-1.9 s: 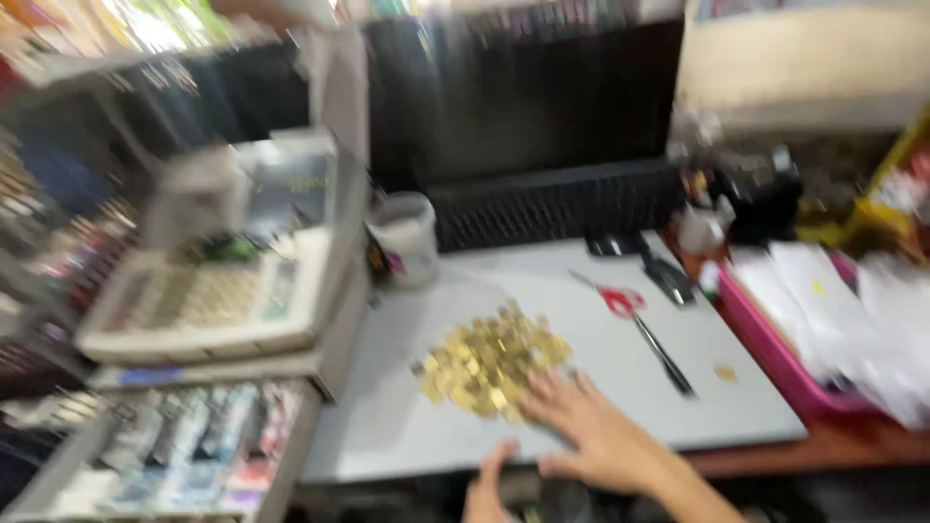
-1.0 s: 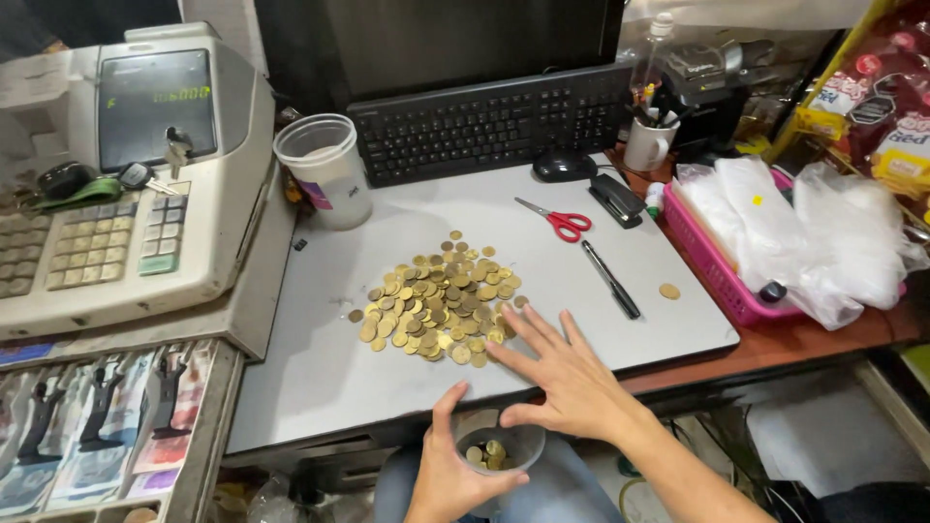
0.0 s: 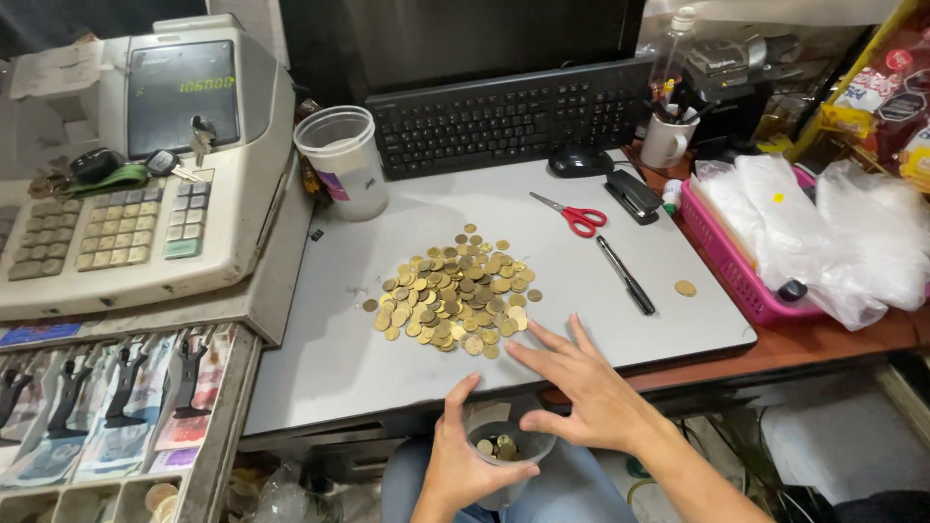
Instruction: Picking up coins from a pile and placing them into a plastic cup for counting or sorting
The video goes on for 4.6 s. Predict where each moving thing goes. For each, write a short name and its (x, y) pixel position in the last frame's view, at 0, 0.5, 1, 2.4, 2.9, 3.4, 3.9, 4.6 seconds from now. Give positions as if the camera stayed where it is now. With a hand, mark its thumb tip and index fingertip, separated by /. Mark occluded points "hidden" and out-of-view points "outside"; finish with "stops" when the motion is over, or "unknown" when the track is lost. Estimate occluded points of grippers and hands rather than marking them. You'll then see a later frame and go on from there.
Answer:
right hand: (519, 428)/(506, 348) (520, 409)/(506, 316) (558, 402)/(540, 308) (515, 392)/(508, 306) (529, 368)/(527, 291) (530, 415)/(514, 334) (540, 454)/(526, 367) (523, 429)/(513, 346)

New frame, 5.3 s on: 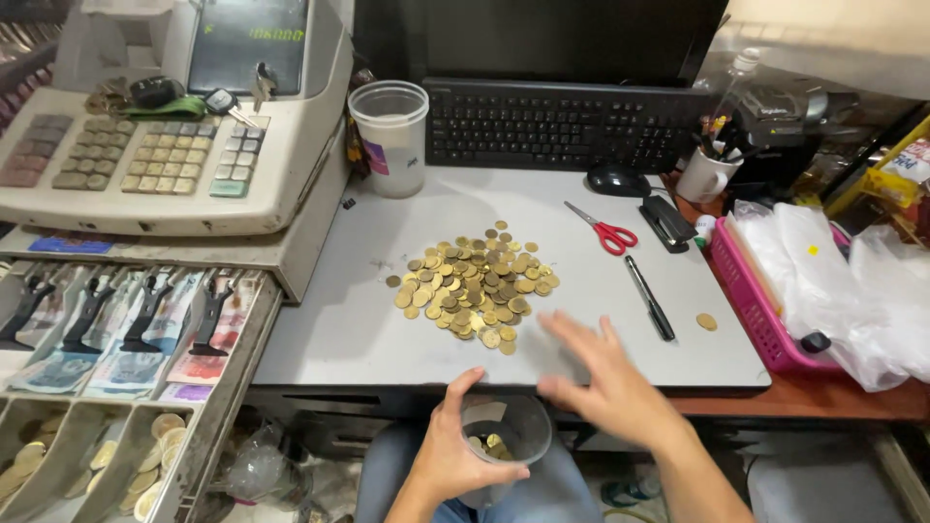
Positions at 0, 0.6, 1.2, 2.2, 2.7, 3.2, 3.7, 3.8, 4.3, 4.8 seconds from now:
right hand: (540, 384)/(536, 318) (534, 377)/(545, 305) (530, 395)/(532, 331) (529, 462)/(512, 387) (530, 450)/(518, 380) (526, 391)/(542, 328) (499, 380)/(517, 300) (502, 383)/(521, 308) (512, 406)/(518, 329) (526, 437)/(540, 348)

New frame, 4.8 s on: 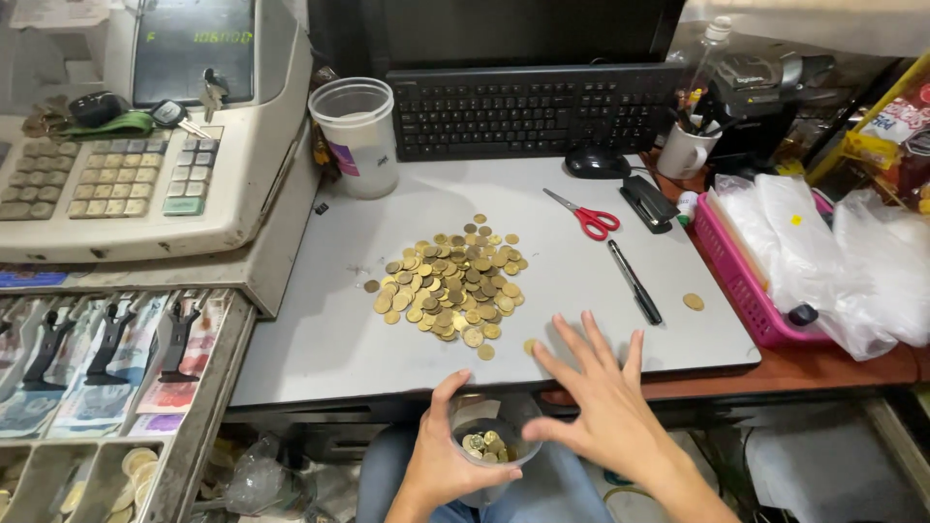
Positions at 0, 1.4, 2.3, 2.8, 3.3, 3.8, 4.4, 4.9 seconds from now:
small clear plastic cup: (494, 433) (493, 434) (496, 430) (483, 405) (497, 429) stops
left hand: (518, 477)/(468, 374) (516, 477)/(466, 375) (520, 477)/(471, 375) (485, 401)/(467, 369) (521, 472)/(471, 372) stops
right hand: (520, 435)/(528, 343) (511, 370)/(527, 307) (517, 446)/(518, 368) (493, 339)/(505, 278) (531, 388)/(509, 317) (528, 365)/(518, 287) (536, 460)/(515, 393) (514, 461)/(498, 368)

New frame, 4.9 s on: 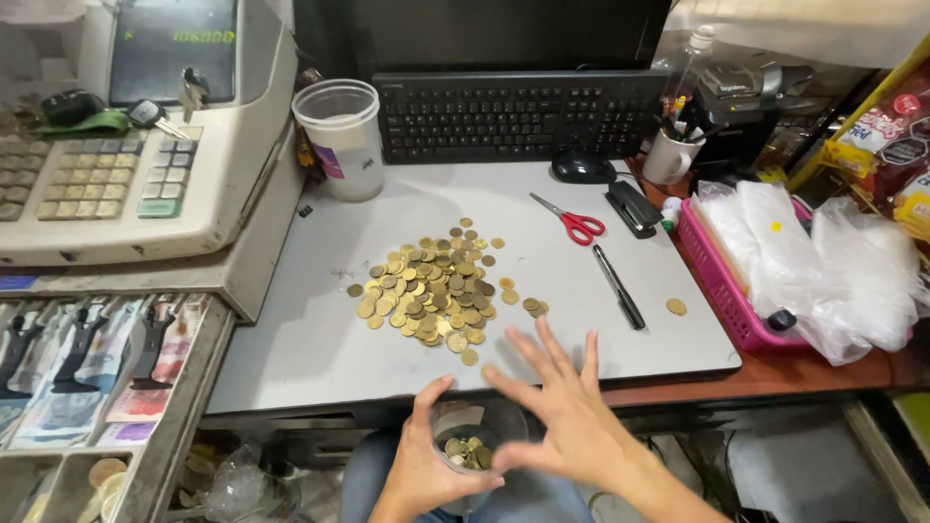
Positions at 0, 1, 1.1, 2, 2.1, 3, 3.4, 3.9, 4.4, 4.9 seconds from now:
right hand: (493, 466)/(479, 372) (500, 379)/(520, 311) (493, 408)/(507, 326) (498, 437)/(489, 363) (488, 385)/(499, 307) (487, 383)/(502, 328) (458, 277)/(462, 228) (502, 359)/(489, 282) (535, 434)/(544, 345) (493, 468)/(483, 370)

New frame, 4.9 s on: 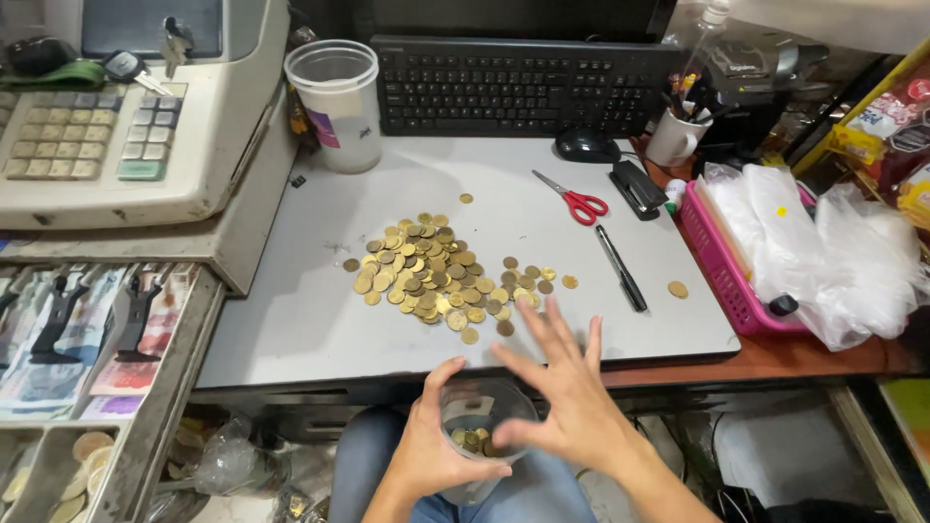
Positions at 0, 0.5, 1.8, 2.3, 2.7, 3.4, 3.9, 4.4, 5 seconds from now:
right hand: (493, 443)/(484, 345) (510, 448)/(507, 350) (501, 371)/(519, 293) (511, 412)/(500, 348) (505, 437)/(498, 360) (504, 452)/(489, 381) (500, 416)/(506, 335) (520, 362)/(550, 296) (516, 354)/(541, 282)

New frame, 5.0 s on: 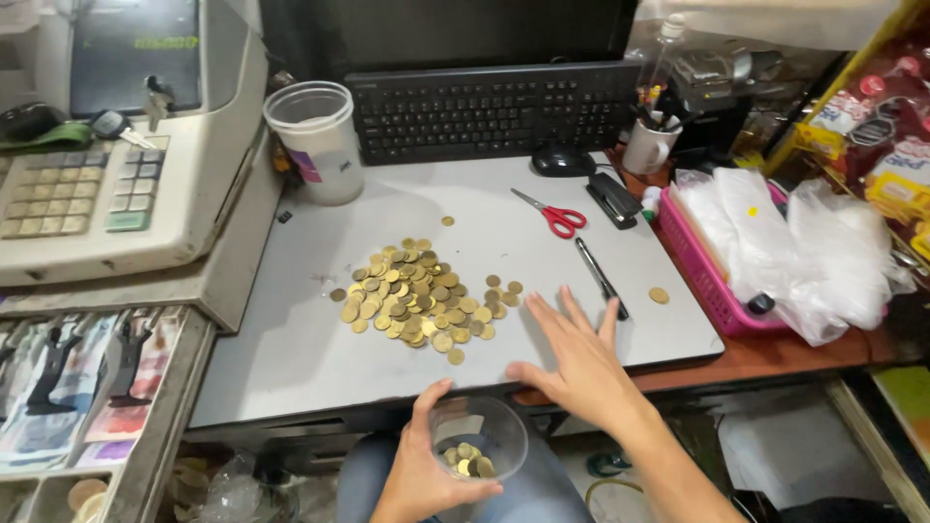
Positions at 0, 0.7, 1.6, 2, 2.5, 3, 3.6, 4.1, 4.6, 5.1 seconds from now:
left hand: (501, 490)/(449, 381) (501, 492)/(451, 384) (503, 490)/(452, 383) (501, 491)/(452, 384) (502, 492)/(453, 383) (503, 492)/(454, 385) (504, 490)/(455, 383) (504, 489)/(454, 382) (517, 490)/(445, 399) (508, 477)/(454, 382)
right hand: (504, 373)/(526, 299) (502, 393)/(522, 315) (513, 427)/(502, 342) (502, 407)/(519, 323) (479, 412)/(486, 320) (485, 440)/(484, 336) (484, 421)/(486, 319) (513, 461)/(494, 355) (518, 474)/(507, 369) (498, 436)/(501, 343)

